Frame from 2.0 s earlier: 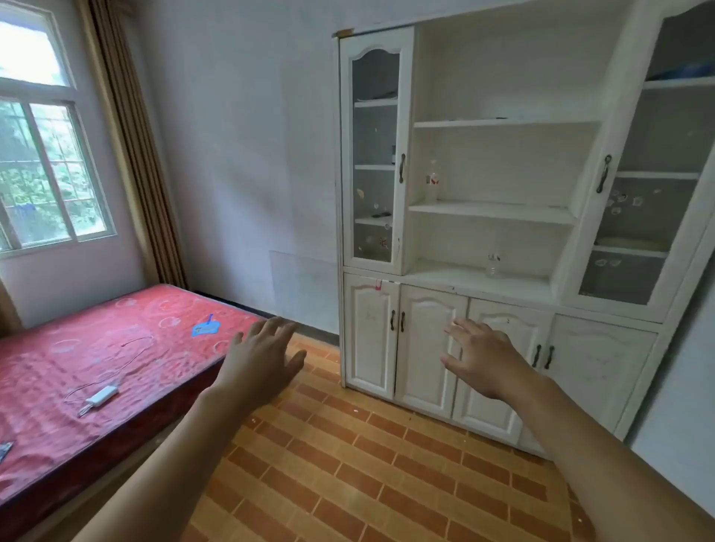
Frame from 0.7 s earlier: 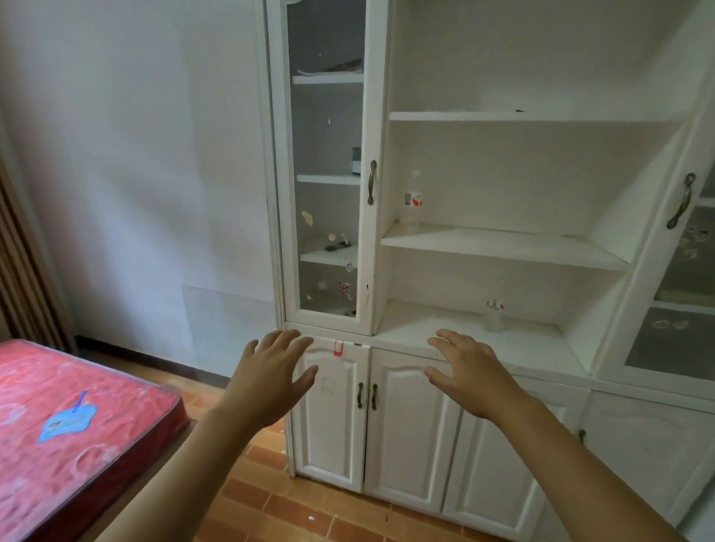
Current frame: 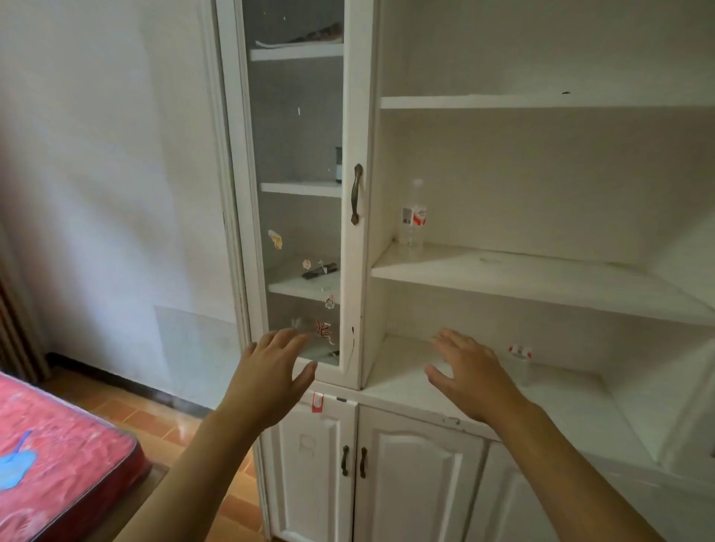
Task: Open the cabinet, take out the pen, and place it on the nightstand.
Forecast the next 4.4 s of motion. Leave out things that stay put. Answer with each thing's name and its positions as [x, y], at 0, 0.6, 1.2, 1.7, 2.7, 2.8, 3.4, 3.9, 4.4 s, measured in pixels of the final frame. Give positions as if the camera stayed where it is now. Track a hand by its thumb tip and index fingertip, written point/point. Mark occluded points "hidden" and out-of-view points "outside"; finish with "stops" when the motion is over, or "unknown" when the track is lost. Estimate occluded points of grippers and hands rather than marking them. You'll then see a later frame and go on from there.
white cabinet door with glass pane: [302, 173] [302, 173] [302, 173] [302, 173] [310, 186] [309, 183] [284, 165] [242, 178] [195, 196]
left hand: [316, 362]/[311, 338] [359, 291]/[348, 280] [354, 246]/[350, 230] [356, 225]/[347, 206] [355, 204]/[343, 184] [353, 206]/[341, 185] [307, 211]/[293, 190] [248, 243]/[245, 235] [212, 313]/[196, 301]
right hand: [426, 363]/[430, 332] [411, 295]/[410, 276] [386, 265]/[386, 254] [378, 264]/[381, 257] [382, 266]/[384, 259] [383, 265]/[384, 257] [330, 250]/[328, 214] [269, 269]/[263, 209] [233, 320]/[216, 266]

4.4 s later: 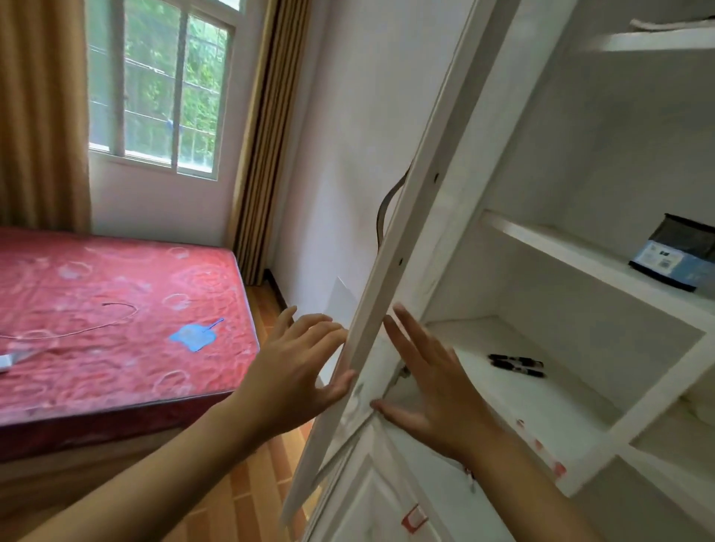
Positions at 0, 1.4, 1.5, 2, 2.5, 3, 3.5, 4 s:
white cabinet door with glass pane: [419, 212] [378, 249] [376, 251] [393, 297] stops
pair of pens, one white and one clear with black cap: [462, 470] [462, 470] [462, 470] [462, 470] [462, 470] [462, 470] [462, 470] [441, 472]
left hand: [352, 370]/[346, 340] [275, 439]/[265, 417] [293, 457]/[284, 431] [415, 512]/[402, 476] [436, 484]/[434, 459] [430, 475]/[431, 455] [415, 468]/[415, 449] [424, 468]/[427, 446]
right hand: [369, 400]/[391, 316] [355, 460]/[364, 411] [373, 476]/[379, 427] [466, 536]/[466, 490] [459, 510]/[470, 476] [449, 481]/[472, 460] [450, 472]/[463, 470] [444, 482]/[449, 473]

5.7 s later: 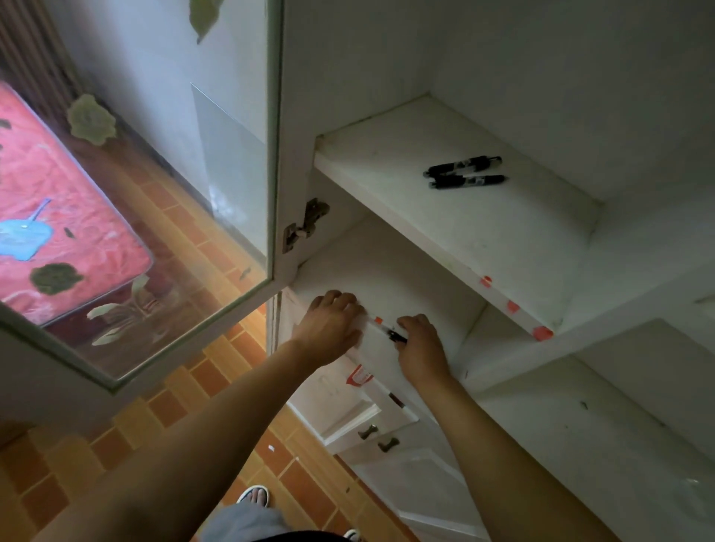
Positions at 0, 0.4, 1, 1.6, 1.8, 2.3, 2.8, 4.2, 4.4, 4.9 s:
pair of pens, one white and one clear with black cap: [380, 327] [366, 337] [364, 349] [362, 348] [344, 328] [320, 264] [377, 192] [354, 201] [352, 201] [355, 192]
bunch of black pens: [465, 172] [465, 172] [465, 172] [465, 172] [465, 172] [465, 172] [452, 175] [442, 189] [438, 189] [454, 161]
left hand: [360, 331]/[364, 310] [358, 341]/[359, 327] [360, 353]/[357, 336] [362, 351]/[355, 339] [347, 335]/[338, 321] [321, 280]/[310, 262] [385, 194]/[369, 178] [358, 203]/[344, 194] [357, 201]/[342, 197] [358, 194]/[344, 186]
right hand: [401, 340]/[400, 320] [377, 340]/[375, 331] [379, 343]/[379, 337] [376, 350]/[379, 333] [381, 336]/[383, 308] [370, 293]/[370, 245] [448, 189]/[456, 152] [446, 188]/[461, 196] [451, 192]/[459, 194] [471, 178]/[469, 175]

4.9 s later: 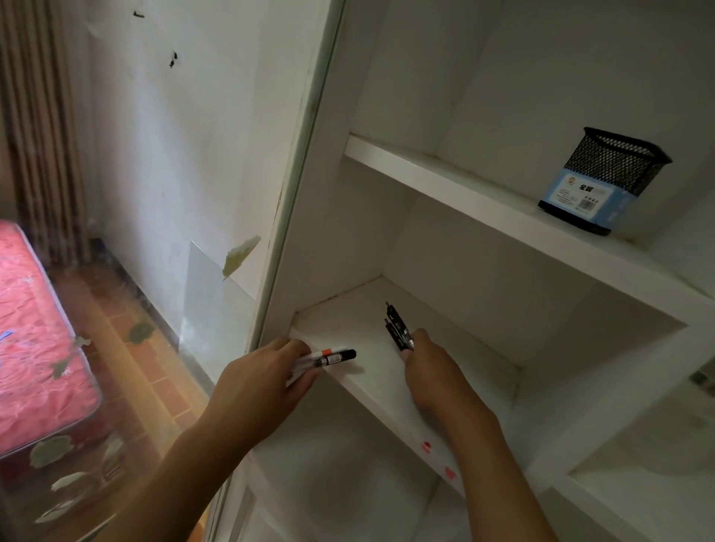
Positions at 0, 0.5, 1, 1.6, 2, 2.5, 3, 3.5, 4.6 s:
pair of pens, one white and one clear with black cap: [320, 359] [314, 359] [292, 387] outside hidden hidden hidden hidden hidden
bunch of black pens: [401, 331] [397, 340] [383, 366] [276, 520] outside hidden hidden hidden hidden
left hand: [321, 368]/[311, 359] [315, 367]/[306, 361] [290, 399]/[282, 388] outside unknown
right hand: [410, 352]/[408, 350] [392, 342]/[397, 368] [382, 379]/[396, 406] outside outside unknown

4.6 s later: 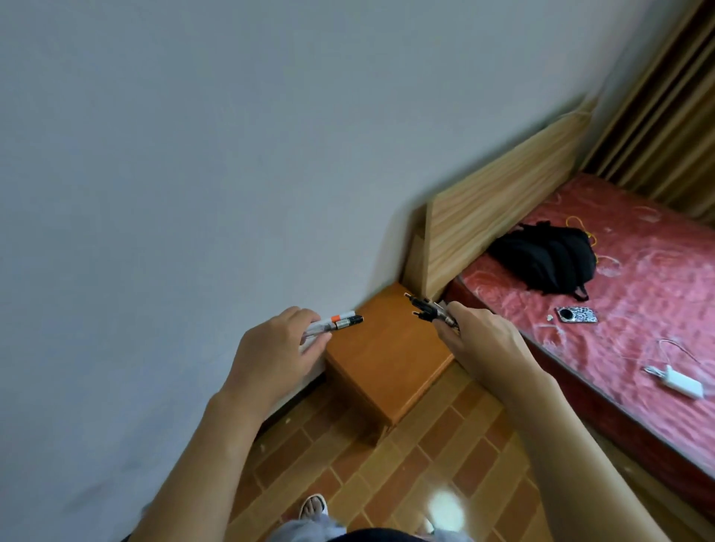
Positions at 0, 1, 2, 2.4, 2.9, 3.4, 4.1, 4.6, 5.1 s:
pair of pens, one white and one clear with black cap: [331, 324] [422, 264] [418, 323] [420, 327] [421, 329] [422, 328] [434, 327] stops
bunch of black pens: [432, 311] [472, 272] [438, 323] [432, 318] [429, 322] [433, 327] [439, 323] [438, 323] [444, 322]
left hand: [327, 336]/[319, 325] [416, 273]/[414, 269] [412, 327]/[413, 324] [415, 330]/[417, 327] [412, 330]/[419, 323] [412, 329]/[419, 317] [421, 329]/[426, 317] [423, 328]/[427, 316] [425, 324]/[428, 314]
right hand: [438, 317]/[453, 330] [474, 277]/[482, 286] [439, 325]/[443, 330] [432, 321]/[436, 323] [430, 329]/[437, 323] [445, 339]/[444, 332] [439, 337]/[449, 326] [439, 338]/[449, 325] [448, 334]/[458, 322]

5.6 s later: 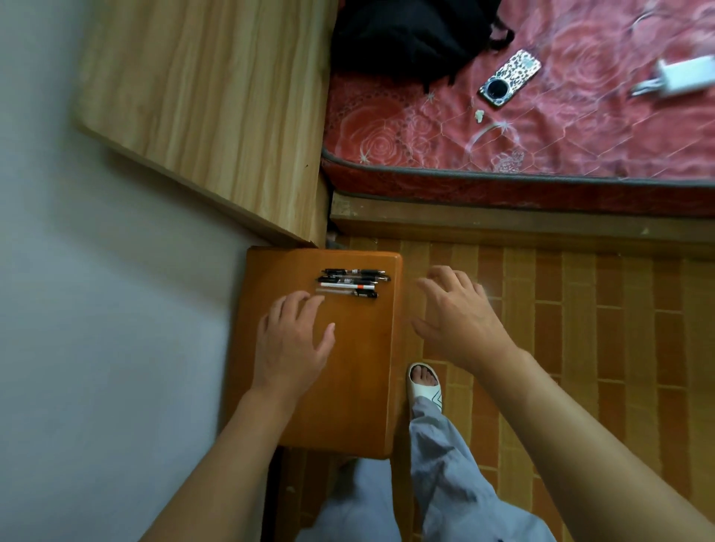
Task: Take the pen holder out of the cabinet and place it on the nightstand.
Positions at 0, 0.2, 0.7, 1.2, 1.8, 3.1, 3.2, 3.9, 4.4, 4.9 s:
left hand: [330, 324]/[319, 298] [326, 344]/[315, 310] [459, 501]/[450, 372] unknown
right hand: [408, 313]/[414, 277] [437, 344]/[449, 299] outside unknown

